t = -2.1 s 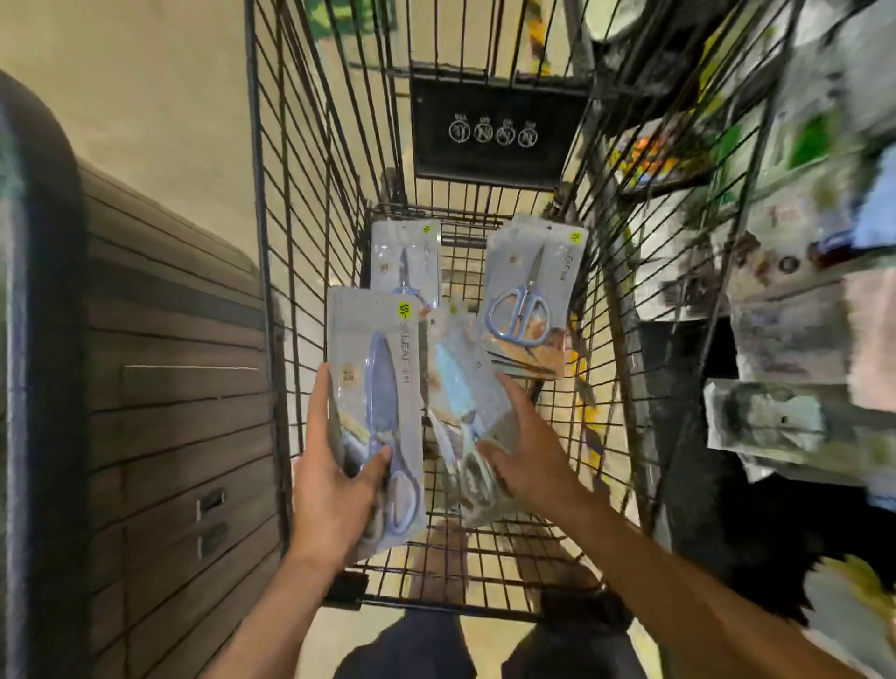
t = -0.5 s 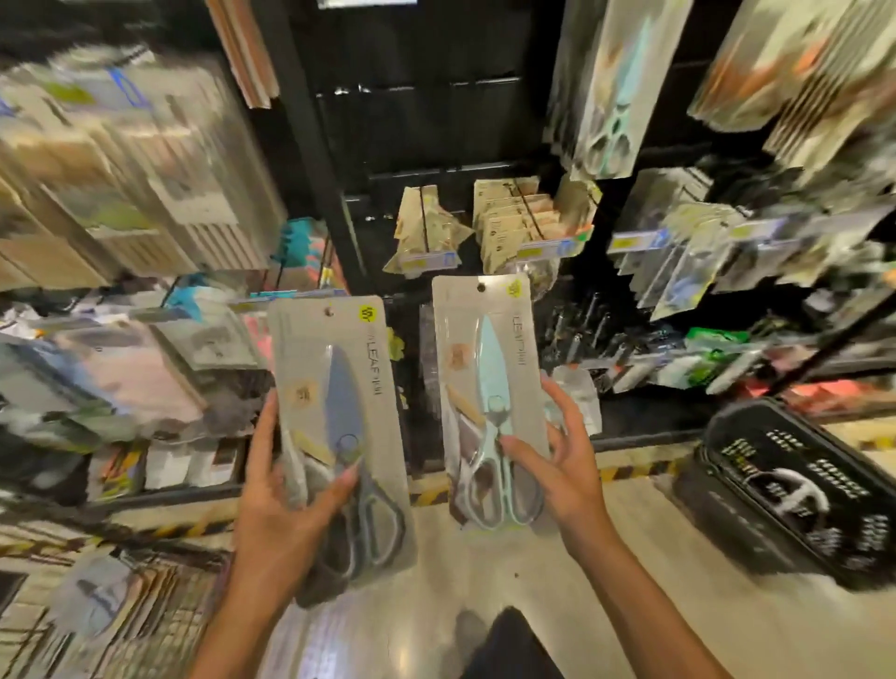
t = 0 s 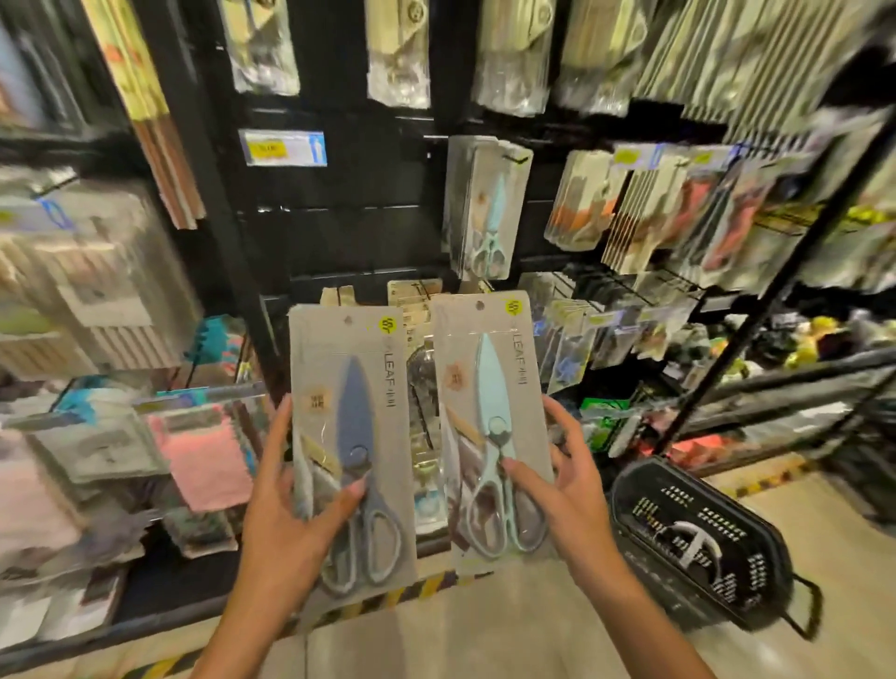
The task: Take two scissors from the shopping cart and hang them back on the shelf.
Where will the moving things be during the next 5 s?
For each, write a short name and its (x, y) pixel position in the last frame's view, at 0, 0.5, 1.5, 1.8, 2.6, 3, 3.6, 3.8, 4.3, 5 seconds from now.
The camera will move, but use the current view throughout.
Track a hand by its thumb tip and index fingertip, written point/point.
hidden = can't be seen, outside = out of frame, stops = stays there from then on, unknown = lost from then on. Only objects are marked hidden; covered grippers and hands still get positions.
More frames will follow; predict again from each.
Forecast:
packaged dark blue kitchen shears: (354, 448) (458, 319) (459, 249) (452, 243) (457, 233) (456, 232) (460, 238) (468, 253) (513, 259) (507, 251)
packaged mint green kitchen shears: (491, 424) (589, 298) (544, 235) (539, 231) (522, 224) (506, 218) (535, 183) (535, 183) (535, 183) hidden
left hand: (366, 481)/(297, 396) (498, 330)/(447, 259) (491, 255)/(450, 191) (482, 251)/(444, 186) (491, 240)/(451, 179) (489, 239)/(452, 176) (489, 248)/(449, 189) (498, 260)/(459, 199) (530, 269)/(498, 200) (528, 261)/(493, 194)
right hand: (507, 463)/(543, 399) (598, 327)/(621, 279) (552, 257)/(570, 219) (546, 256)/(567, 213) (525, 251)/(547, 210) (503, 242)/(527, 205) (506, 228)/(517, 184) (509, 244)/(521, 195) (548, 248)/(561, 204) (537, 242)/(550, 198)

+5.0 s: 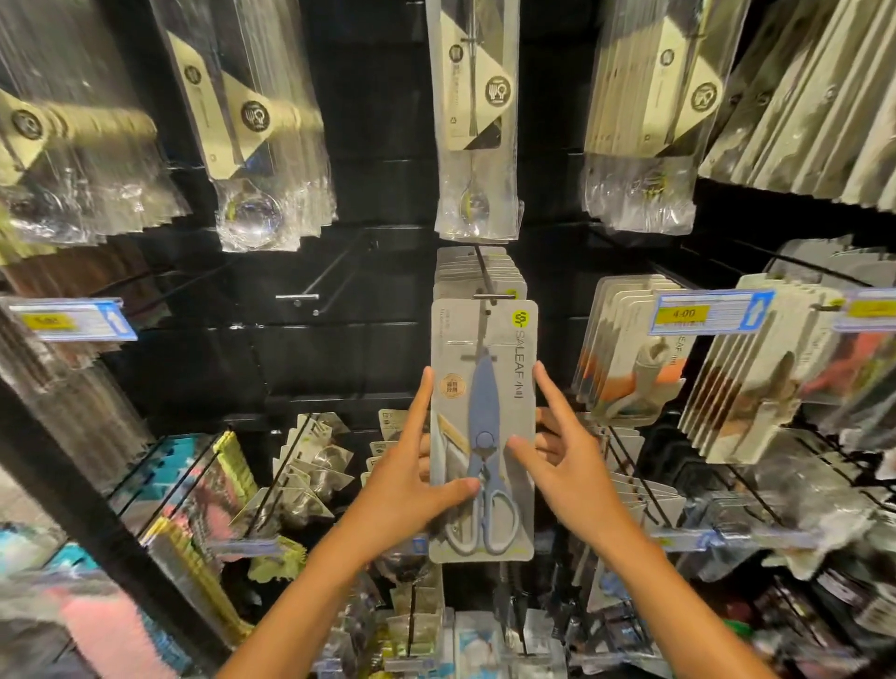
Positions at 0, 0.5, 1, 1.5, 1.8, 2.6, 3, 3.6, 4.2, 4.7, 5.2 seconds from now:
packaged dark blue kitchen shears: (483, 427) (480, 381) (471, 365) stops
left hand: (484, 481)/(426, 364) (484, 429)/(428, 345) (425, 493)/(408, 427) outside outside outside outside outside outside outside outside
right hand: (514, 438)/(542, 364) (479, 411)/(530, 335) (482, 469)/(479, 424) outside/(265, 664) outside outside outside outside outside outside outside

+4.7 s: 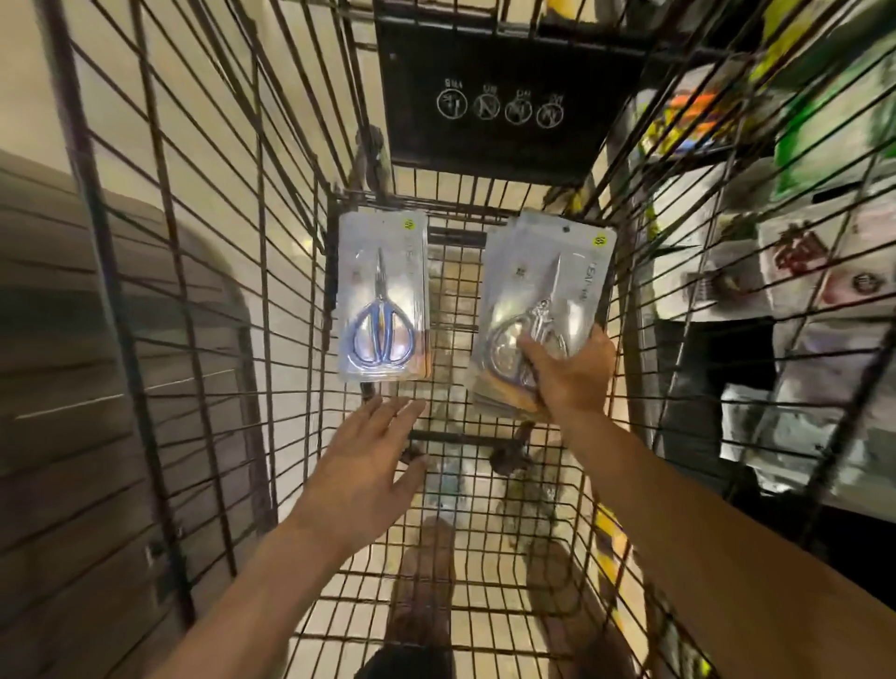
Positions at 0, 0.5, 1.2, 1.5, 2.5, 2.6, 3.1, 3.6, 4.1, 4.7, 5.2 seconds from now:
packaged blue-handled steel scissors: (543, 311) (546, 324) (429, 394) (390, 389) (313, 504) (290, 642) hidden hidden hidden hidden hidden
packaged blue-handled steel scissors: hidden hidden (544, 312) (534, 319) (730, 604) hidden hidden hidden hidden hidden hidden
left hand: (423, 457)/(416, 404) (449, 432)/(446, 375) (428, 430)/(379, 340) (384, 430)/(341, 339) (285, 598)/(145, 423) outside unknown
right hand: (514, 334)/(574, 322) (540, 359)/(583, 339) (517, 381)/(560, 345) (501, 337)/(580, 328) (685, 590)/(741, 514) outside unknown

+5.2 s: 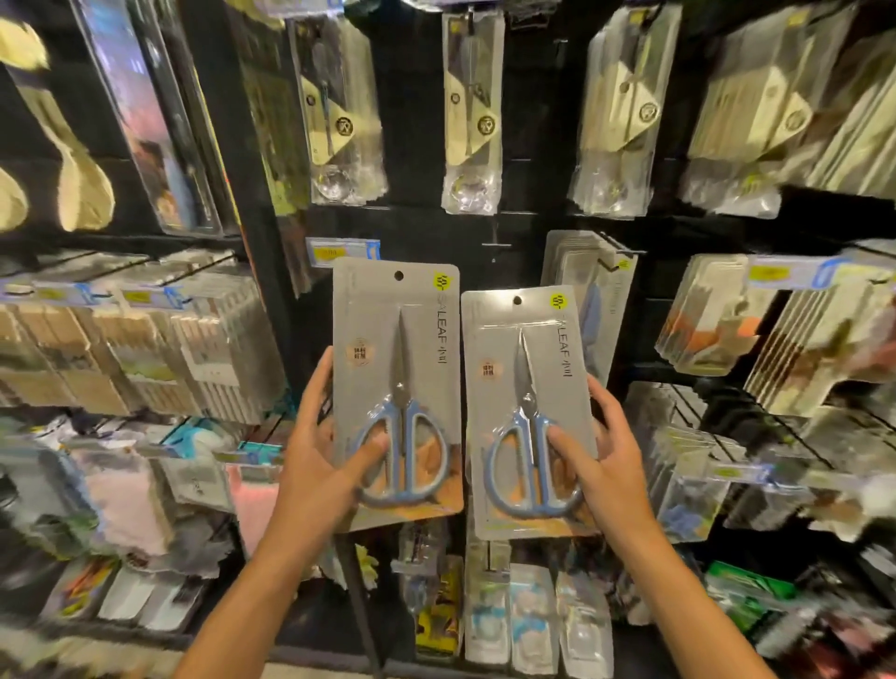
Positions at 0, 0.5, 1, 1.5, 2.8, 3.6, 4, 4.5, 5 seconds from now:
packaged blue-handled steel scissors: (399, 395) (386, 344) (378, 340) (375, 335) (404, 282) (392, 285) (432, 304) (474, 332) (485, 337)
packaged blue-handled steel scissors: (529, 412) (500, 355) (486, 345) (482, 340) (485, 295) (488, 231) stops
left hand: (389, 438)/(335, 352) (380, 391)/(329, 314) (373, 384)/(326, 309) (370, 378)/(324, 306) (397, 325)/(351, 258) (386, 330)/(340, 259) (425, 340)/(379, 277) (453, 375)/(424, 306) (465, 376)/(438, 309)
right hand: (552, 430)/(579, 375) (524, 376)/(550, 332) (511, 366)/(541, 321) (508, 366)/(538, 323) (501, 333)/(523, 298) (474, 339)/(479, 318) (472, 336)/(491, 278) (503, 370)/(530, 311) (515, 368)/(538, 315)

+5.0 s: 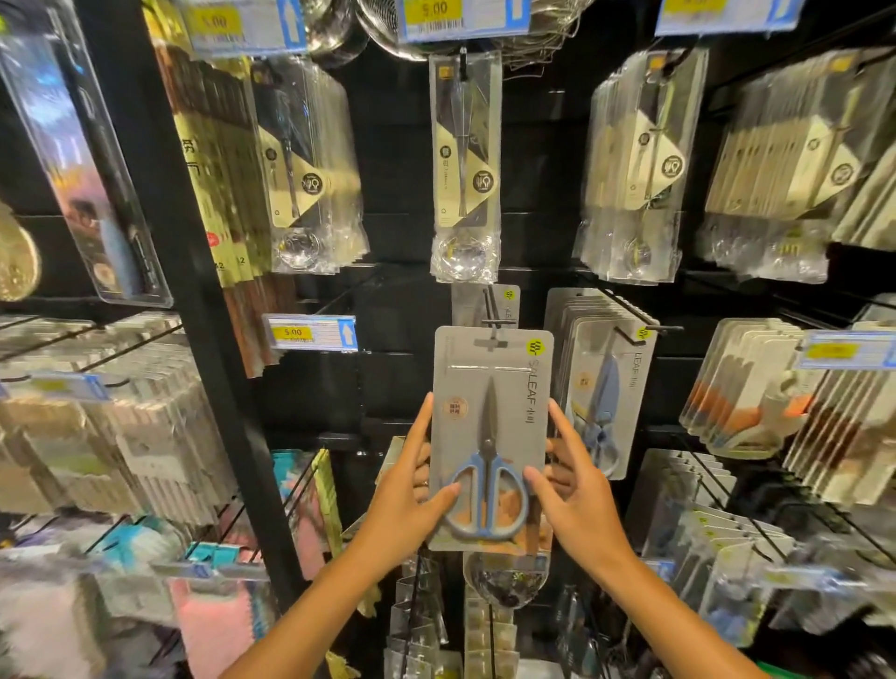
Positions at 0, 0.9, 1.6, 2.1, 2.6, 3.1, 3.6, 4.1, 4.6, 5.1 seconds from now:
packaged blue-handled steel scissors: (489, 437) (494, 438) (486, 376) (483, 359) (480, 347) (480, 347) hidden hidden hidden hidden
left hand: (464, 483)/(428, 398) (468, 479)/(433, 393) (487, 408)/(446, 350) (475, 390)/(451, 340) (428, 467)/(430, 416) (281, 644)/(276, 568) outside outside outside outside
right hand: (527, 471)/(552, 403) (538, 465)/(551, 402) (489, 406)/(531, 353) (489, 390)/(524, 346) (469, 472)/(462, 434) (354, 604)/(325, 564) outside outside outside outside

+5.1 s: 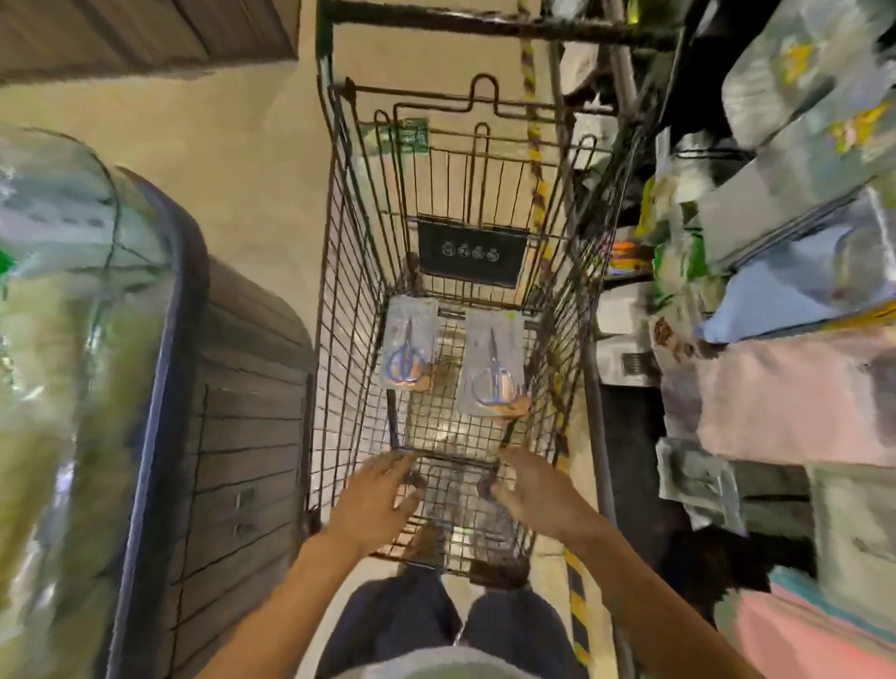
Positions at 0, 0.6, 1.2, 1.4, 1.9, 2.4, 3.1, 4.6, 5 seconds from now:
packaged blue-handled steel scissors: (494, 363) (494, 363) (492, 358) (487, 362) (446, 400) (412, 389) (409, 391) hidden hidden
packaged blue-handled steel scissors: hidden hidden hidden hidden (486, 351) (484, 357) (467, 382) hidden hidden
left hand: (418, 490)/(414, 449) (434, 425)/(434, 406) (425, 423)/(426, 403) (426, 422)/(428, 393) (443, 417)/(433, 391) (412, 407)/(401, 379) (409, 406)/(395, 374) unknown
right hand: (496, 484)/(494, 447) (474, 392)/(486, 384) (482, 385)/(516, 371) (485, 388)/(503, 380) (457, 429)/(461, 416) (480, 375)/(508, 358) (467, 399)/(494, 384) unknown

